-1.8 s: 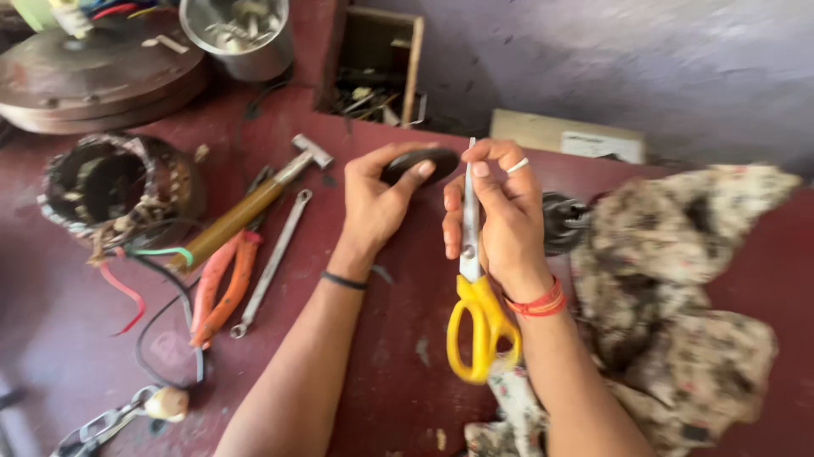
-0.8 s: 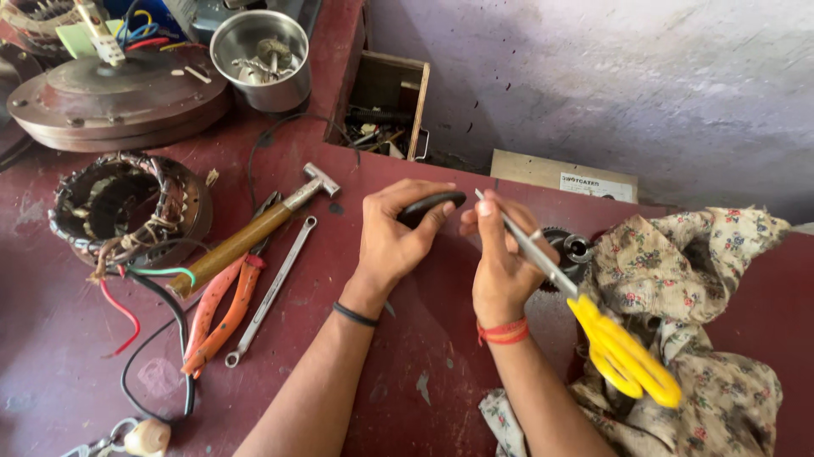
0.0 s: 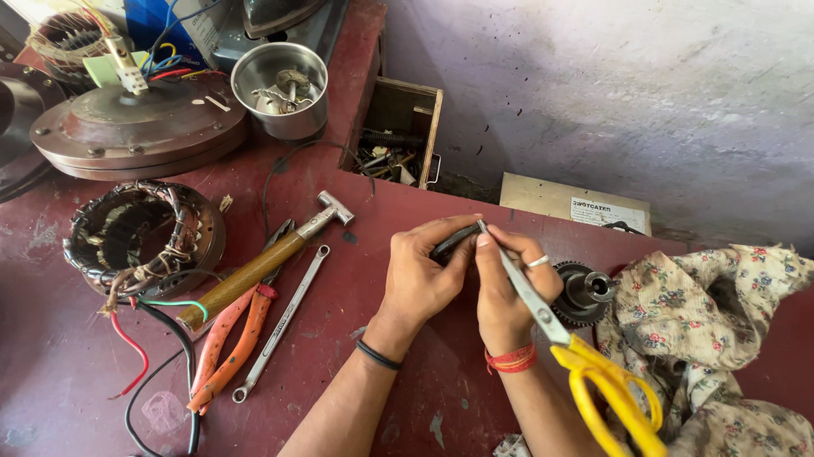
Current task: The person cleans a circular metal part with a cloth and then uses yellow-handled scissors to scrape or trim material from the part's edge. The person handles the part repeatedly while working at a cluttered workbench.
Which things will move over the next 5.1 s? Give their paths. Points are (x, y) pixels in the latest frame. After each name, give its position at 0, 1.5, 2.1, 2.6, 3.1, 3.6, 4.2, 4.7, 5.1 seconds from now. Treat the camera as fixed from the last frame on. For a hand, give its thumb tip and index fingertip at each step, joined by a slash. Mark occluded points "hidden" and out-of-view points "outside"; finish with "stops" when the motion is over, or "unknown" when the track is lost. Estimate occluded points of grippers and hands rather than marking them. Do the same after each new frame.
yellow-handled scissors: (561, 338) (542, 351) (552, 342) (559, 340) (557, 342) (553, 343) (588, 318) (570, 318) (573, 326)
left hand: (472, 237)/(476, 214) (469, 240)/(476, 213) (471, 241)/(476, 215) (471, 243)/(478, 217) (470, 241)/(478, 217) (469, 241)/(479, 215) (463, 223)/(460, 204) (467, 226)/(467, 206) (468, 226)/(468, 206)
right hand: (485, 239)/(489, 234) (486, 240)/(484, 255) (489, 241)/(488, 261) (490, 243)/(489, 266) (490, 243)/(489, 263) (491, 241)/(489, 260) (512, 235)/(507, 251) (481, 237)/(486, 229) (500, 238)/(490, 236)

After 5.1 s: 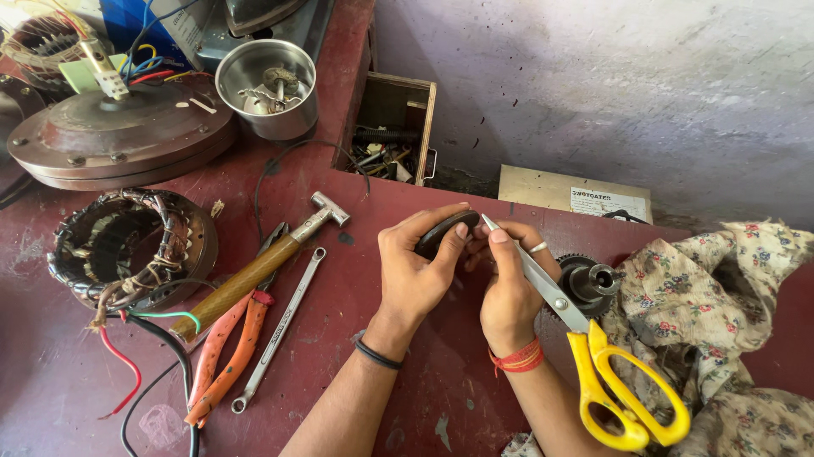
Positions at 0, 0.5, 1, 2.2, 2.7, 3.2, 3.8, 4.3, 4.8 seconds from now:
yellow-handled scissors: (577, 322) (581, 324) (578, 344) (561, 348) (560, 350) (555, 353) (563, 348) (561, 350) (556, 356)
dark circular metal part: (446, 232) (455, 241) (461, 244) stops
left hand: (465, 223)/(465, 202) (475, 236)/(472, 217) (472, 239)/(475, 216) (467, 238)/(471, 217) (471, 245)/(475, 220) (467, 245)/(474, 220) (470, 249)/(477, 221) (474, 247)/(481, 220) (477, 246)/(485, 214)
right hand: (499, 234)/(488, 232) (505, 234)/(494, 235) (495, 241)/(494, 242) (492, 240)/(491, 251) (491, 241)/(490, 248) (491, 240)/(489, 250) (489, 243)/(488, 251) stops

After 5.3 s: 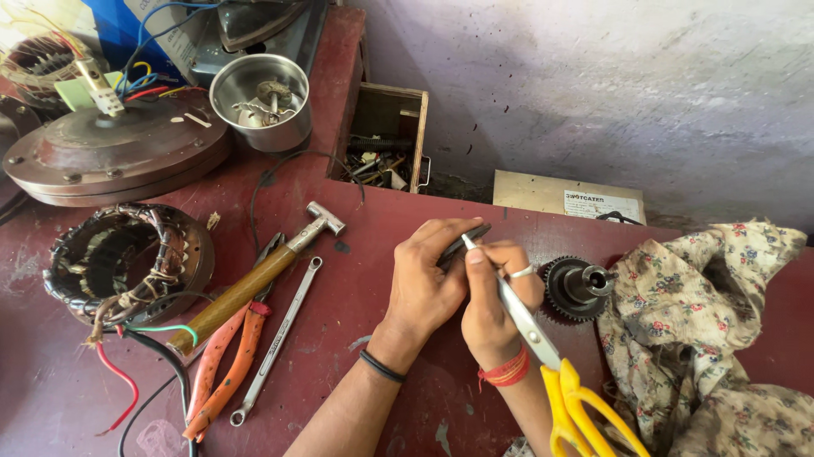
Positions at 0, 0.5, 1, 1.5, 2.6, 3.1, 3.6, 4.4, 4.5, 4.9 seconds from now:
yellow-handled scissors: (549, 357) (539, 362) (552, 352) (563, 341) (564, 333) (552, 352) (532, 369) (558, 355) (555, 353) (567, 345)
right hand: (476, 252)/(479, 259) (469, 255)/(474, 261) (477, 248)/(480, 257) (491, 244)/(489, 255) (494, 241)/(492, 254) (483, 245)/(486, 256) (478, 250)/(483, 261) (495, 244)/(494, 254) (492, 246)/(493, 254) (499, 241)/(498, 251)

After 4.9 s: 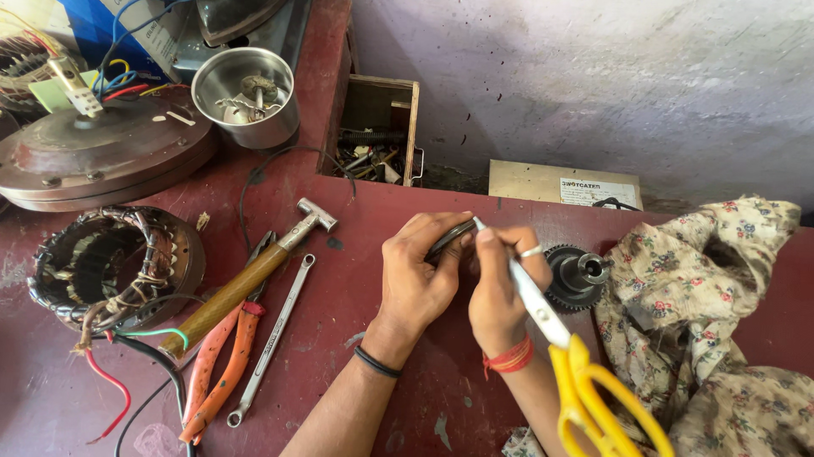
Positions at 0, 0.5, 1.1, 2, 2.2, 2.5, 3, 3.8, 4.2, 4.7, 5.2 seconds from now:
yellow-handled scissors: (558, 335) (559, 336) (566, 322) (560, 333) (545, 352) (550, 346) (556, 339) (554, 343) (562, 321) (573, 312) (575, 319)
right hand: (487, 233)/(487, 243) (490, 231)/(487, 246) (490, 234)/(488, 249) (489, 236)/(487, 251) (477, 245)/(478, 256) (480, 242)/(480, 254) (485, 237)/(485, 254) (482, 240)/(483, 253) (497, 226)/(496, 237) (495, 227)/(493, 230) (489, 231)/(490, 238)

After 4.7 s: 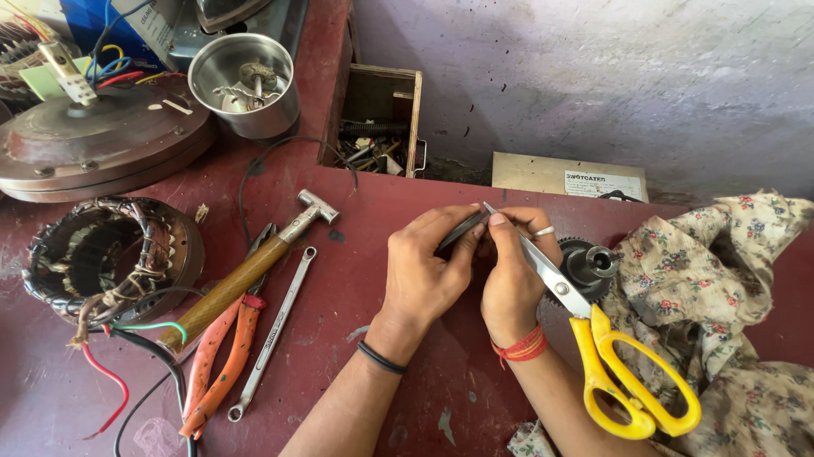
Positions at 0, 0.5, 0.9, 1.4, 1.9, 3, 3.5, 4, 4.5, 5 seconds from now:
yellow-handled scissors: (580, 307) (582, 314) (567, 325) (568, 327) (572, 330) (577, 331) (578, 329) (577, 328) (548, 357) (578, 337)
left hand: (478, 226)/(475, 204) (469, 237)/(471, 209) (465, 237)/(472, 209) (465, 238)/(472, 211) (468, 244)/(477, 217) (465, 242)/(472, 217) (467, 242)/(474, 214) (469, 242)/(478, 215) (478, 245)/(480, 216) (481, 239)/(488, 209)
right hand: (500, 220)/(498, 223) (494, 224)/(495, 231) (489, 225)/(490, 237) (491, 230)/(489, 243) (493, 234)/(492, 250) (497, 238)/(494, 255) (496, 236)/(493, 252) (490, 237)/(489, 250) (474, 246)/(482, 255) (508, 231)/(507, 240)

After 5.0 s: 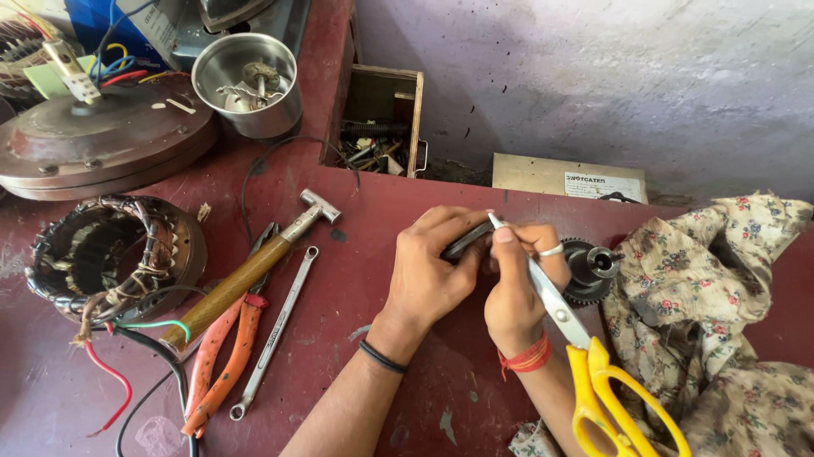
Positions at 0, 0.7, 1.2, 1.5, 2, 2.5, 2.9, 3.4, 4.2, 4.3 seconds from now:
yellow-handled scissors: (579, 336) (576, 328) (582, 321) (592, 305) (593, 316) (591, 314) (584, 333) (578, 321) (576, 335) (583, 323)
right hand: (509, 232)/(507, 240) (499, 226)/(500, 233) (504, 226)/(501, 236) (509, 226)/(510, 245) (510, 229)/(513, 251) (510, 231)/(512, 255) (506, 235)/(506, 257) (506, 228)/(505, 244) (503, 232)/(501, 251) (506, 230)/(503, 251)

